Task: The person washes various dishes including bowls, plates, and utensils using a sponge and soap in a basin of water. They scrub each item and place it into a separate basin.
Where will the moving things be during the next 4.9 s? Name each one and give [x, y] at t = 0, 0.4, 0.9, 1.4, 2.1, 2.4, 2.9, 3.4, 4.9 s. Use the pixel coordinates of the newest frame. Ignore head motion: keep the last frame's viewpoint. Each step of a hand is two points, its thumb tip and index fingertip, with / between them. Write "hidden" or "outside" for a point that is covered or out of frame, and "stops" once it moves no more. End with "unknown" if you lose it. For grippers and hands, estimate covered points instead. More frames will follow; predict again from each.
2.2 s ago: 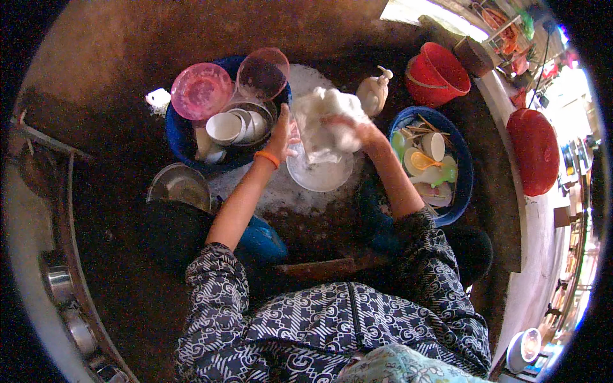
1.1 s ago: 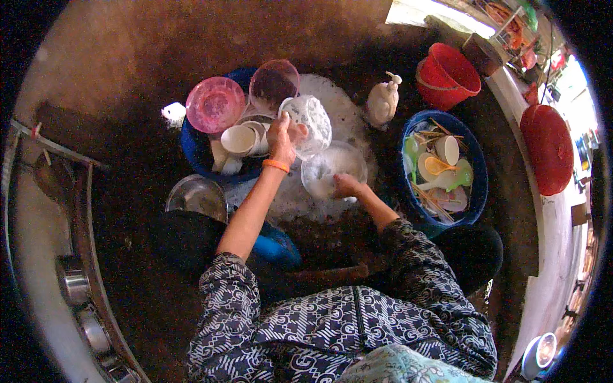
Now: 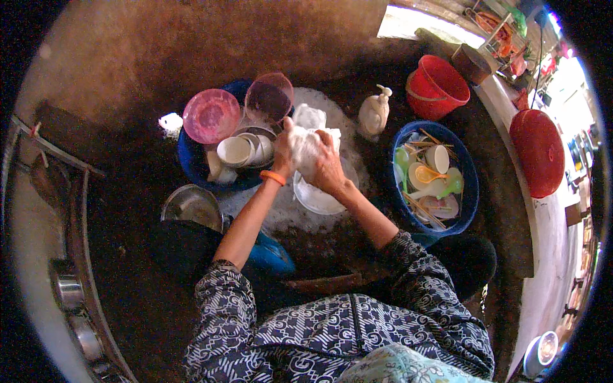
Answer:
clear round plastic lid: [306, 134] [330, 139] [306, 135] [302, 129] [318, 138] [320, 133] [190, 129] [196, 153] [202, 143]
white soapy dishcloth: [311, 148] [363, 122] [328, 140] [350, 137] [334, 118] [360, 151] [322, 191] [322, 191] [327, 183]
orange rice paddle: [427, 175] [427, 175] [427, 175] [427, 175] [427, 175] [427, 175] [427, 175] [430, 184] [312, 153]
left hand: [295, 124]/[297, 123] [311, 128]/[307, 153] [281, 121]/[288, 141] [265, 120]/[274, 140] [302, 124]/[302, 154] [281, 114]/[283, 139] [209, 120]/[207, 121] [230, 134]/[223, 122] [293, 165]/[288, 165]
right hand: [302, 164]/[300, 140] [363, 101]/[355, 103] [312, 150]/[323, 129] [342, 131]/[348, 119] [321, 131]/[334, 113] [340, 146]/[342, 142] [347, 148]/[350, 144] [410, 181]/[412, 188] [325, 173]/[325, 166]

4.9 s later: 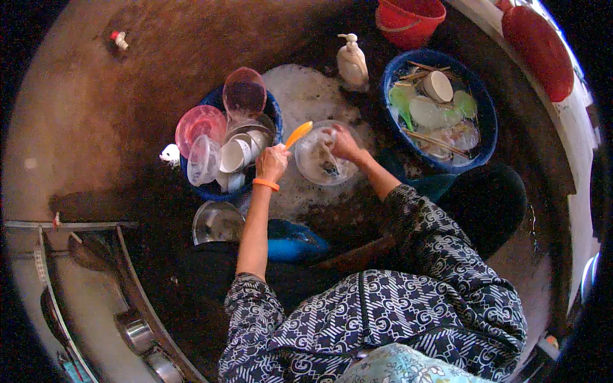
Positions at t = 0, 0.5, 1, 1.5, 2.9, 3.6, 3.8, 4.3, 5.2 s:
white soapy dishcloth: [328, 155] [321, 148] [309, 150] [317, 132] [319, 123] [295, 127] [296, 145] [331, 154] [327, 158]
orange rice paddle: [297, 135] [303, 130] [302, 138] hidden [299, 137] [279, 131] [272, 133] [210, 140] [241, 154]
green rice paddle: [401, 102] [401, 102] [401, 102] [401, 102] [401, 102] [401, 102] [401, 102] [401, 102] [384, 74]
left hand: [288, 149]/[283, 151] [296, 144]/[292, 147] [293, 152]/[289, 152] [305, 141]/[297, 144] [303, 149]/[295, 154] [278, 124]/[279, 132] [260, 125]/[263, 134] [205, 143]/[198, 138] [288, 134]/[282, 126]
right hand: [324, 144]/[322, 137] [317, 139]/[315, 135] [314, 151]/[302, 135] [326, 129]/[325, 117] [315, 122]/[318, 112] [292, 135]/[297, 124] [284, 150]/[283, 138] [327, 146]/[331, 138] [369, 87]/[364, 88]

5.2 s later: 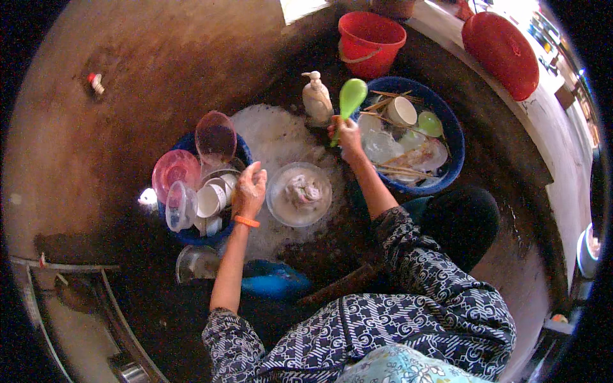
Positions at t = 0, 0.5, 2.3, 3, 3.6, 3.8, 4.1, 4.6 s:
white soapy dishcloth: [303, 191] [289, 189] [302, 174] [306, 202] [290, 199] [291, 193] [301, 175] [291, 160]
orange rice paddle: [220, 194] [238, 201] stops
green rice paddle: [349, 102] [239, 174] [283, 184] [280, 190] [280, 195] [280, 196] [285, 176] [277, 172]
left hand: [263, 171]/[257, 164] [250, 183]/[260, 184] [276, 201]/[272, 204] [278, 207]/[272, 213] [275, 207]/[271, 207] [274, 206]/[271, 208] [283, 195]/[281, 201] [282, 190]/[281, 198]
right hand: [337, 117]/[333, 119] [280, 191]/[275, 182] [289, 172]/[294, 165] [320, 202]/[314, 188] [287, 204]/[271, 198] [288, 193]/[278, 186] [293, 165]/[294, 159] [282, 157]/[283, 151]

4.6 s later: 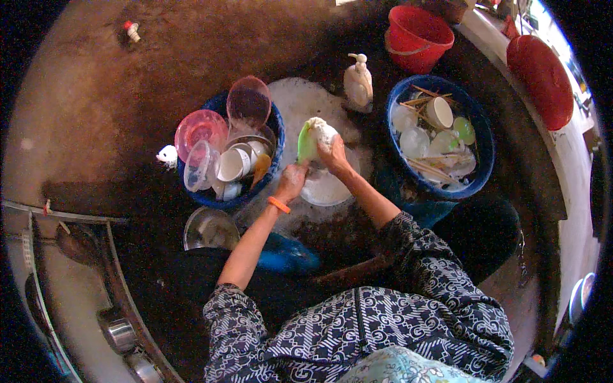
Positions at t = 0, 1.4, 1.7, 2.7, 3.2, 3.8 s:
white soapy dishcloth: [323, 136] [319, 150] [307, 148] [322, 172] stops
green rice paddle: [306, 146] [309, 133] [293, 142] [216, 145] [225, 156] [220, 174]
left hand: [307, 164]/[305, 172] [310, 160]/[310, 163] [289, 145]/[285, 153] [213, 150]/[203, 135] [234, 161]/[227, 148] [251, 155]/[244, 141]
right hand: [313, 131]/[315, 126] [305, 144]/[300, 145] [299, 153]/[301, 146] [407, 121]/[419, 116] [425, 139]/[434, 139] [436, 130]/[433, 132]

